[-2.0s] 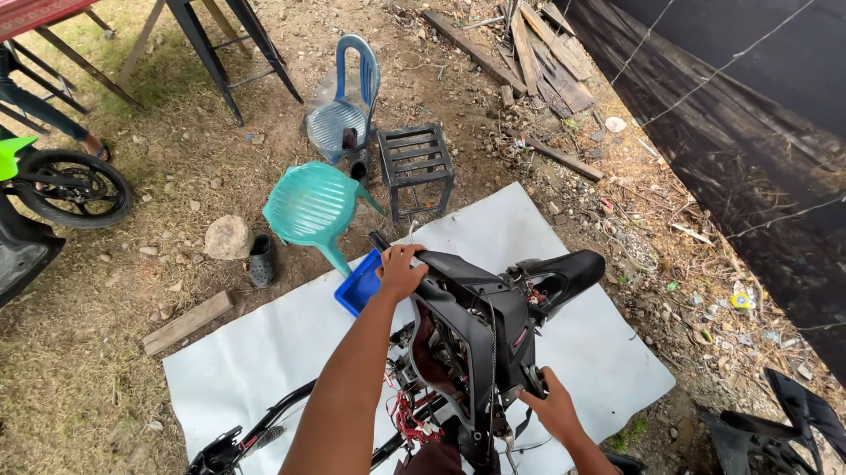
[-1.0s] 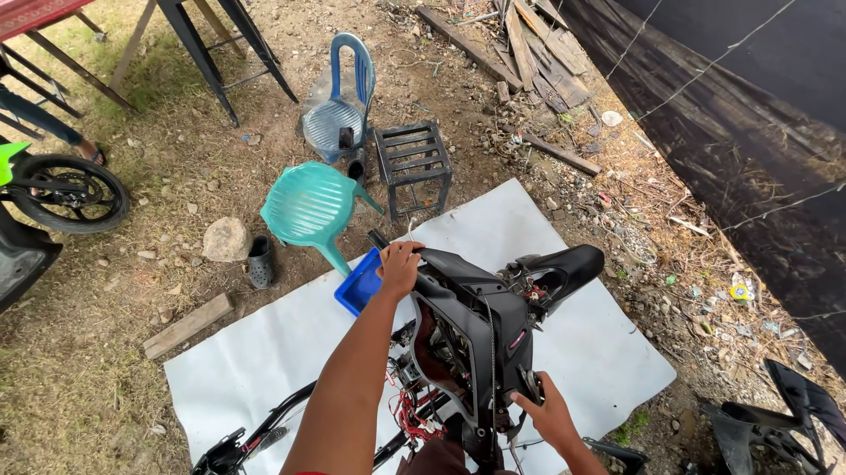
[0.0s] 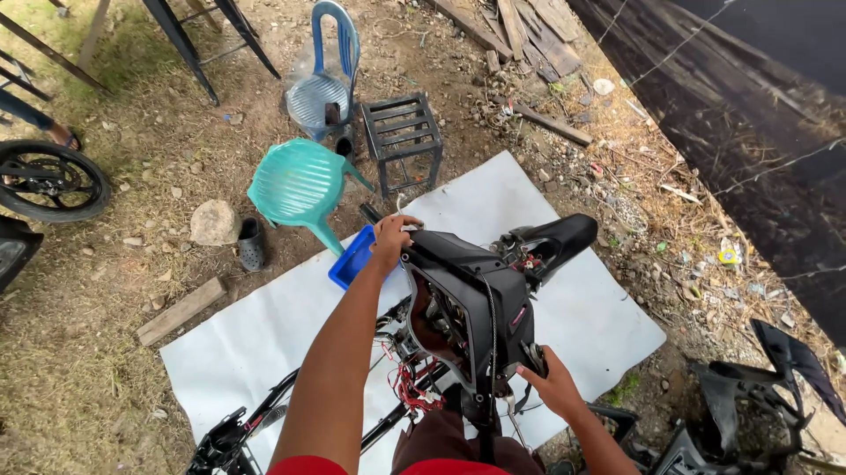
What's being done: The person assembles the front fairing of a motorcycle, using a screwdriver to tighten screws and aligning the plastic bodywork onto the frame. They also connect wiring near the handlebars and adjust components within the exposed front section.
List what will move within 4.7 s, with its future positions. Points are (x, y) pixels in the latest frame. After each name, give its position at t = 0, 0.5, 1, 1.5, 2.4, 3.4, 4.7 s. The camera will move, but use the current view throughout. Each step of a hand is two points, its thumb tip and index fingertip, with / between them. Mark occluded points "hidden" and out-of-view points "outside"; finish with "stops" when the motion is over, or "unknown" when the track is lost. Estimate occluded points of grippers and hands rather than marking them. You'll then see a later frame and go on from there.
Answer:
metal pliers with dark handles: (534, 359) (526, 367) (551, 347) (521, 281) (595, 387) (669, 447) (661, 192)
left hand: (411, 242)/(417, 227) (418, 223)/(414, 227) (416, 228)/(415, 225) (414, 227)/(414, 225) (451, 259)/(432, 243) (478, 288)/(486, 298) (581, 274)/(563, 274)
right hand: (518, 368)/(530, 356) (510, 372)/(523, 363) (544, 351)/(538, 346) (515, 291)/(509, 283) (588, 395)/(580, 393) (668, 453)/(664, 461) (663, 199)/(671, 205)

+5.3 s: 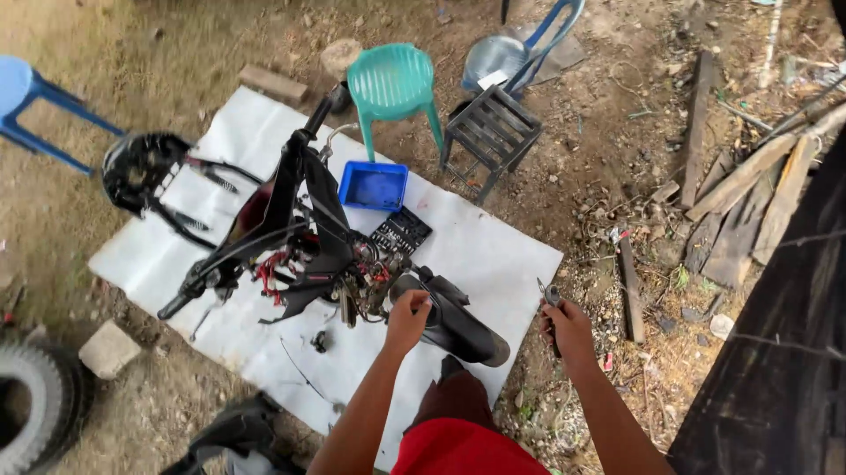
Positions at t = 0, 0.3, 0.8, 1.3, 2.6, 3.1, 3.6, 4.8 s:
metal pliers with dark handles: (551, 300) (548, 242) (503, 180) (540, 191) hidden (443, 200) (350, 267) (369, 252)
thin black cable tie: (427, 294) (444, 270) hidden hidden hidden hidden hidden hidden
left hand: (428, 298)/(426, 291) (449, 276)/(447, 271) (432, 247)/(427, 246) (506, 311)/(502, 329) unknown
right hand: (549, 305)/(541, 303) (545, 253)/(538, 252) (502, 186)/(502, 190) (549, 202)/(554, 194) unknown

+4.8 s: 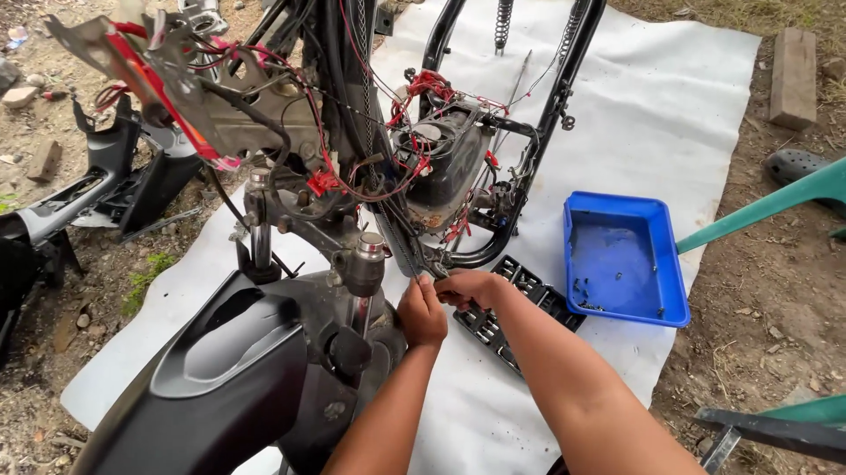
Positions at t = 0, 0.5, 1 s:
metal pliers with dark handles: (446, 286) (448, 261) (453, 262)
right hand: (432, 289)/(449, 295) (441, 264)/(444, 277) (442, 272)/(451, 279)

